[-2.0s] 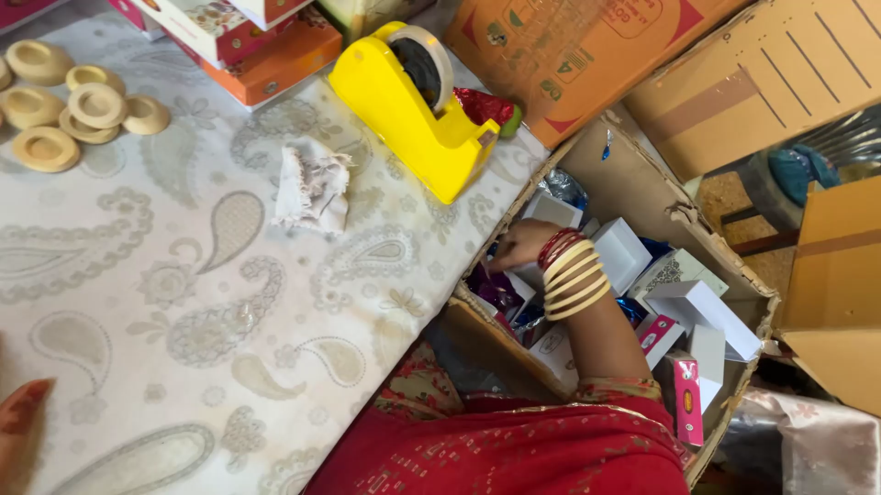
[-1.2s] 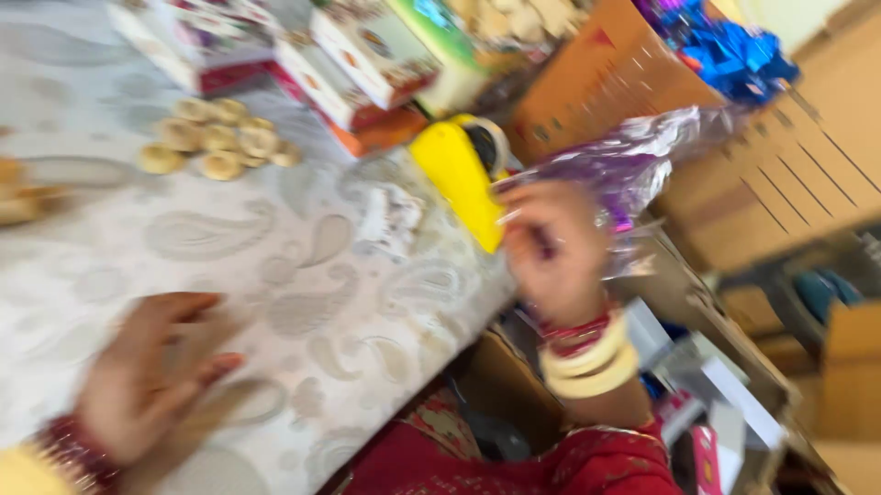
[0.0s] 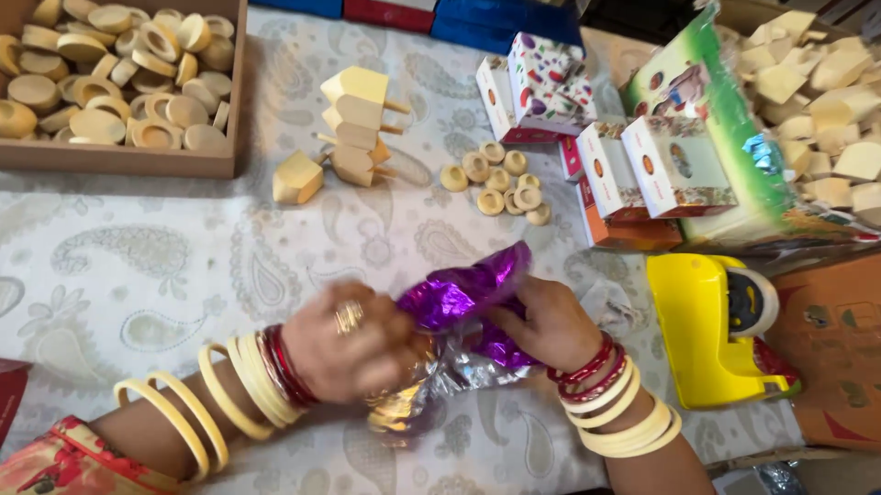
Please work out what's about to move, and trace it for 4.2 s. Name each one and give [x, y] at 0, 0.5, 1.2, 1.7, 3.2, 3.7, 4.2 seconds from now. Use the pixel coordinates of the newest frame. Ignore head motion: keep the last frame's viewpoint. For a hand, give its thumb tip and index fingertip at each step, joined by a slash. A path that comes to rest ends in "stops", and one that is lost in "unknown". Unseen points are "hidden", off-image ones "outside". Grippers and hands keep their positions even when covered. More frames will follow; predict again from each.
purple and silver foil sheet: [452, 330] [429, 353] [406, 344] [416, 332] [399, 314] [425, 328] [436, 337]
left hand: [394, 320]/[413, 311] [419, 405]/[462, 379] [415, 441]/[458, 364] [377, 479]/[467, 432] [421, 372]/[447, 294] [426, 326]/[430, 250] [425, 383]/[442, 276]
right hand: [495, 320]/[490, 284] [486, 316]/[484, 318] [514, 346]/[488, 329] [523, 249]/[517, 240] [520, 397]/[512, 384] [468, 356]/[470, 289] [460, 311]/[466, 243]

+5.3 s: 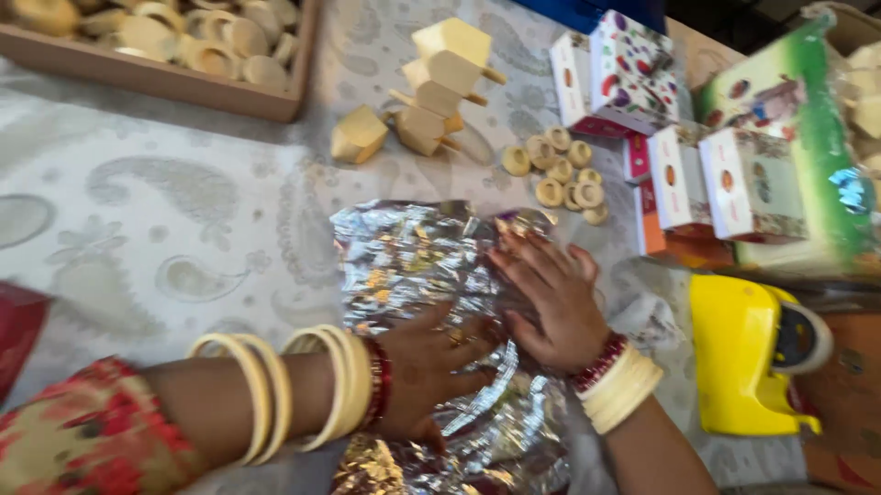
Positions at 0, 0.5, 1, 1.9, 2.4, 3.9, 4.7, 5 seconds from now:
purple and silver foil sheet: [447, 337] [485, 385] [476, 375] [480, 396] [482, 387] [481, 411] [453, 389] [447, 386]
left hand: [436, 451]/[491, 373] outside/[515, 464] [452, 303]/[440, 265] [472, 321]/[464, 299] [456, 311]/[461, 305] [473, 331]/[531, 326] [449, 304]/[457, 294] [447, 312]/[450, 302]
right hand: [518, 318]/[493, 252] [485, 332]/[469, 272] [522, 300]/[520, 245] [521, 289]/[515, 275] [542, 269]/[555, 255] [528, 315]/[518, 282] [480, 332]/[487, 327] [510, 414]/[516, 418]

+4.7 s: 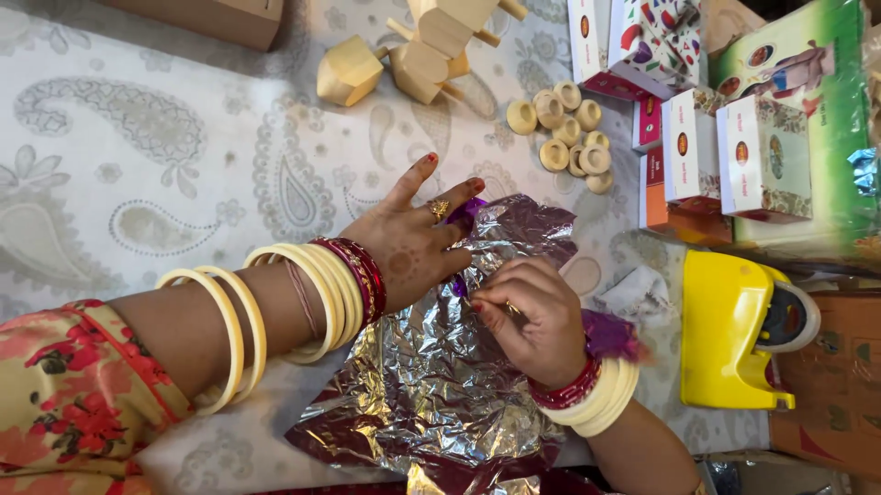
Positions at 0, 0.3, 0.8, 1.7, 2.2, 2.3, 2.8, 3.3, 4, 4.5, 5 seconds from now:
purple and silver foil sheet: [440, 357] [435, 354] [451, 325] [480, 341] [487, 331] [485, 330] [484, 352] [467, 339] [476, 306] [481, 297] [513, 330]
left hand: [441, 270]/[450, 259] [439, 277]/[441, 267] [410, 241]/[431, 229] [431, 386]/[484, 306] [437, 362]/[487, 276] [436, 348]/[478, 259] [428, 423]/[497, 357] [434, 394]/[486, 319] [418, 273]/[464, 257] [445, 230]/[450, 192] [486, 349]/[546, 263]
right hand: [473, 301]/[481, 297] [499, 387]/[505, 392] [558, 320]/[546, 296] [517, 338]/[517, 288] [577, 265]/[547, 225] [579, 260]/[555, 234] [547, 287]/[527, 256] [591, 237]/[596, 232] [565, 286]/[561, 270] [484, 341]/[491, 315] [482, 308]/[494, 283]

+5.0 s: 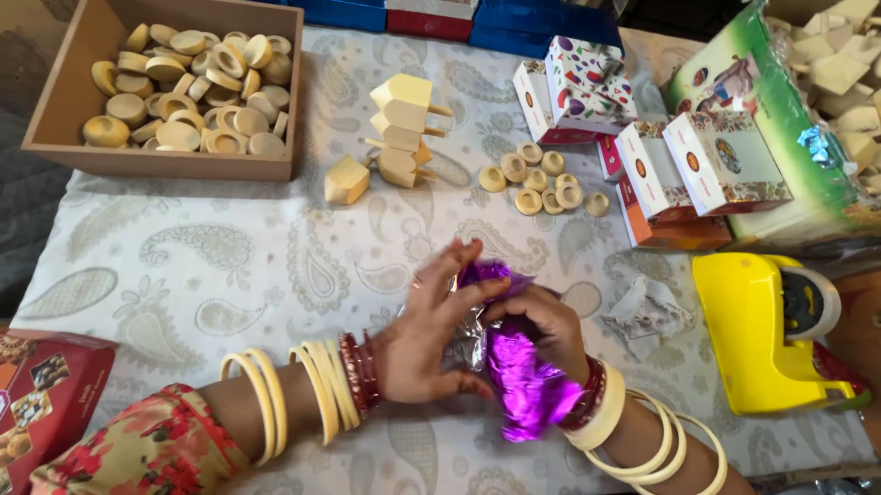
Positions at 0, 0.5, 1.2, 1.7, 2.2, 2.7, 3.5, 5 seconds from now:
purple and silver foil sheet: [509, 351] [491, 341] [479, 350] [465, 327] [467, 339] [485, 344] [634, 368] outside
left hand: [485, 372]/[497, 278] [452, 328]/[475, 274] [456, 343]/[494, 312] [453, 333]/[483, 300] [454, 343]/[490, 291] [472, 346]/[494, 310] [482, 394]/[536, 320] [444, 350]/[462, 332]
right hand: [490, 341]/[490, 314] [515, 337]/[546, 321] [506, 335]/[500, 327] [519, 395]/[490, 321] [466, 367]/[462, 325] [500, 342]/[482, 318] [642, 391]/[654, 388] outside

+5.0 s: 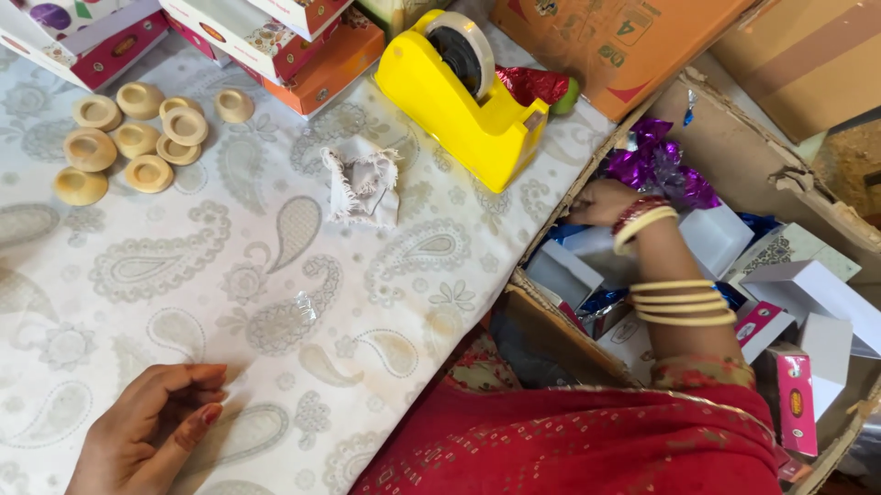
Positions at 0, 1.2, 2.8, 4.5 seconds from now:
blue and silver foil sheet: hidden [289, 319] [201, 334] [213, 338]
left hand: [209, 412]/[214, 376] [167, 383]/[126, 346] [453, 489]/[468, 434] outside
right hand: [577, 222]/[583, 213] [200, 469]/[161, 466] [168, 330]/[122, 299] [143, 342]/[78, 293]

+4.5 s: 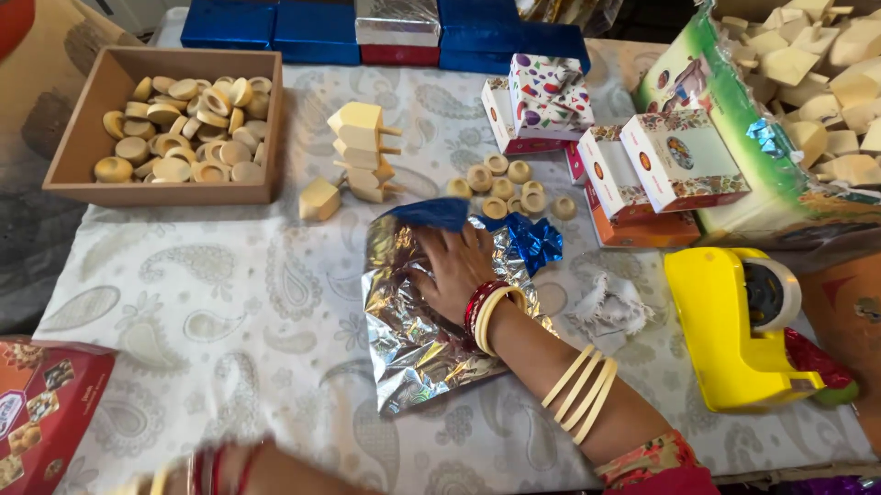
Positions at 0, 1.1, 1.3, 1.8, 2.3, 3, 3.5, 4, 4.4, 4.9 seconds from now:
blue and silver foil sheet: [440, 309] [455, 325] [455, 329] [457, 330] [447, 326] [449, 316] [453, 304] [461, 312] [466, 295] [450, 335]
small blue foil scrap: [535, 241] [556, 289] [563, 293] [572, 283] [629, 222] hidden hidden outside hidden hidden
white box with floral border: [683, 159] [683, 159] [683, 159] [683, 159] [683, 159] [683, 159] [683, 159] [672, 154] [672, 131] [432, 274]
left hand: outside [435, 345]/[457, 257] [439, 352]/[462, 261] [438, 355]/[463, 258] [429, 361]/[463, 255] [440, 262]/[442, 217] [421, 250]/[426, 208] [455, 274]/[449, 215] [411, 213]/[434, 190] [359, 190]/[420, 184]
right hand: [412, 278]/[416, 229] [549, 274]/[551, 252] [546, 274]/[546, 258] [562, 269]/[561, 249] [653, 214]/[628, 205] [655, 253]/[624, 217] [456, 322]/[433, 255] [655, 222]/[674, 145] [676, 183]/[697, 132] [485, 315]/[452, 262]

